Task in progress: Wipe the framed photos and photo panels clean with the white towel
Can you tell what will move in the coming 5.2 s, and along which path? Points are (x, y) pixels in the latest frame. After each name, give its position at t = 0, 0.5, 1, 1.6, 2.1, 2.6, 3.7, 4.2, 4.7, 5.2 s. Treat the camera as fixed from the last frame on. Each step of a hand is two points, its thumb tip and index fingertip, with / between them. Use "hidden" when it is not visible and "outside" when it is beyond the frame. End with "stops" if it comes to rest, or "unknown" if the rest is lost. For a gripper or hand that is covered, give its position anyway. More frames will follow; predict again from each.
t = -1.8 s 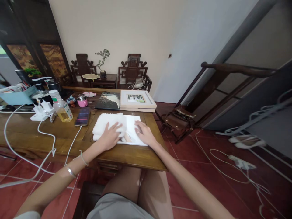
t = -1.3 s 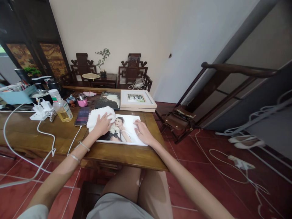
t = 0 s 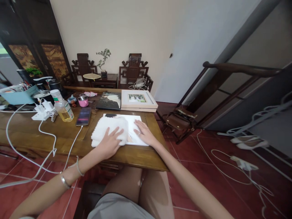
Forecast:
white towel: (109, 131) (103, 116) (102, 139) (105, 125) (107, 122) (111, 132) (103, 137) (106, 117) (106, 133) (115, 121)
left hand: (119, 143)/(119, 144) (114, 121)/(113, 121) (113, 149)/(114, 150) (114, 132)/(115, 133) (113, 131)/(116, 132) (116, 144)/(121, 143) (107, 151)/(112, 152) (112, 123)/(115, 124) (112, 145)/(116, 146) (122, 133)/(125, 131)

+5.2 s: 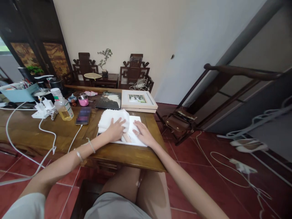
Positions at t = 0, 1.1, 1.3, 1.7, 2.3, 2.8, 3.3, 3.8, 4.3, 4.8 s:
white towel: (114, 121) (127, 134) (123, 145) (122, 119) (106, 118) (116, 133) (116, 121) (108, 127) (119, 128) (104, 118)
left hand: (120, 133)/(124, 131) (134, 151)/(136, 150) (132, 161)/(135, 159) (130, 124)/(132, 125) (113, 126)/(117, 126) (123, 146)/(127, 145) (123, 131)/(126, 131) (115, 136)/(119, 137) (126, 141)/(130, 140) (111, 127)/(114, 129)
right hand: (133, 130)/(131, 124) (143, 122)/(137, 118) (139, 124)/(135, 120) (135, 129)/(132, 123) stops

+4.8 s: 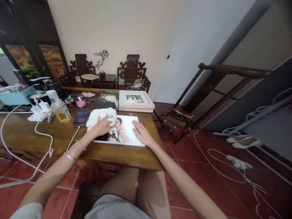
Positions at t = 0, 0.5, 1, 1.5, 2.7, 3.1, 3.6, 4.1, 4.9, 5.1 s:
white towel: (102, 119) (97, 135) (102, 119) (103, 139) (113, 126) (126, 133) (111, 131) (121, 118) (99, 142) (100, 132)
left hand: (109, 128)/(112, 130) (102, 148)/(105, 152) (108, 127)/(111, 128) (107, 152)/(112, 155) (122, 135)/(126, 134) (136, 147)/(139, 143) (123, 139)/(125, 138) (128, 122)/(131, 123) (102, 156)/(106, 160) (105, 143)/(108, 146)
right hand: (134, 129)/(131, 122) (134, 129)/(131, 123) (134, 129)/(131, 123) (134, 129)/(131, 123) (134, 129)/(130, 123) (138, 123)/(135, 119) (133, 129)/(130, 123) stops

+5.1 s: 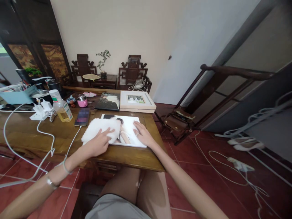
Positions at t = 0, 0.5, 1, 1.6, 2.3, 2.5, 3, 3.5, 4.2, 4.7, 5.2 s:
white towel: (101, 131) (104, 121) (107, 126) (112, 140) (117, 121) (118, 137) (122, 129) (117, 133) (119, 118) (99, 134) (103, 119)
left hand: (106, 142)/(109, 146) (111, 130)/(113, 131) (115, 135)/(118, 135) (120, 154)/(124, 152) (125, 132)/(128, 131) (127, 151)/(132, 149) (129, 140)/(133, 142) (123, 142)/(124, 144) (125, 123)/(126, 125) (108, 145)/(112, 142) (109, 127)/(111, 129)
right hand: (134, 129)/(132, 123) (134, 130)/(132, 123) (134, 130)/(132, 123) (134, 130)/(131, 123) (134, 130)/(131, 123) (135, 130)/(132, 123) (141, 122)/(137, 119) (135, 128)/(131, 124) stops

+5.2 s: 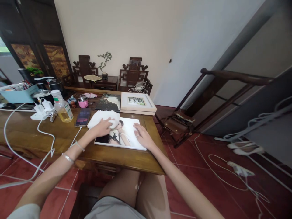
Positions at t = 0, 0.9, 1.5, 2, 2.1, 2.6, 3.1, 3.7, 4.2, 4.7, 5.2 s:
white towel: (104, 120) (105, 121) (104, 143) (106, 119) (107, 123) (115, 125) (119, 144) (121, 132) (112, 135) (105, 131) (99, 127)
left hand: (110, 128)/(111, 130) (112, 129)/(114, 129) (111, 158)/(113, 162) (115, 124)/(116, 125) (115, 132)/(117, 132) (124, 133)/(125, 131) (129, 161)/(131, 155) (129, 144)/(132, 143) (122, 144)/(122, 144) unknown
right hand: (135, 132)/(132, 126) (135, 132)/(132, 126) (135, 132)/(132, 126) (135, 132)/(132, 126) (135, 132)/(132, 126) (136, 132)/(132, 127) (136, 132)/(132, 126) (139, 126)/(135, 123) (134, 131)/(132, 126) stops

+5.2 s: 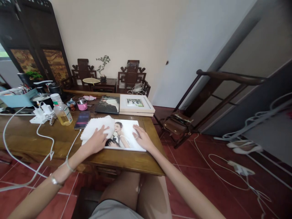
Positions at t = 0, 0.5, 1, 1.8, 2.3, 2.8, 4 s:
white towel: (98, 129) (102, 131) (99, 130) (106, 122) (109, 136) (112, 131) (117, 131)
left hand: (106, 138)/(108, 139) (111, 138)/(112, 139) (106, 141)/(109, 141) (114, 129)/(117, 129) (116, 146)/(119, 146) (117, 143)/(122, 141) (125, 143)/(127, 140)

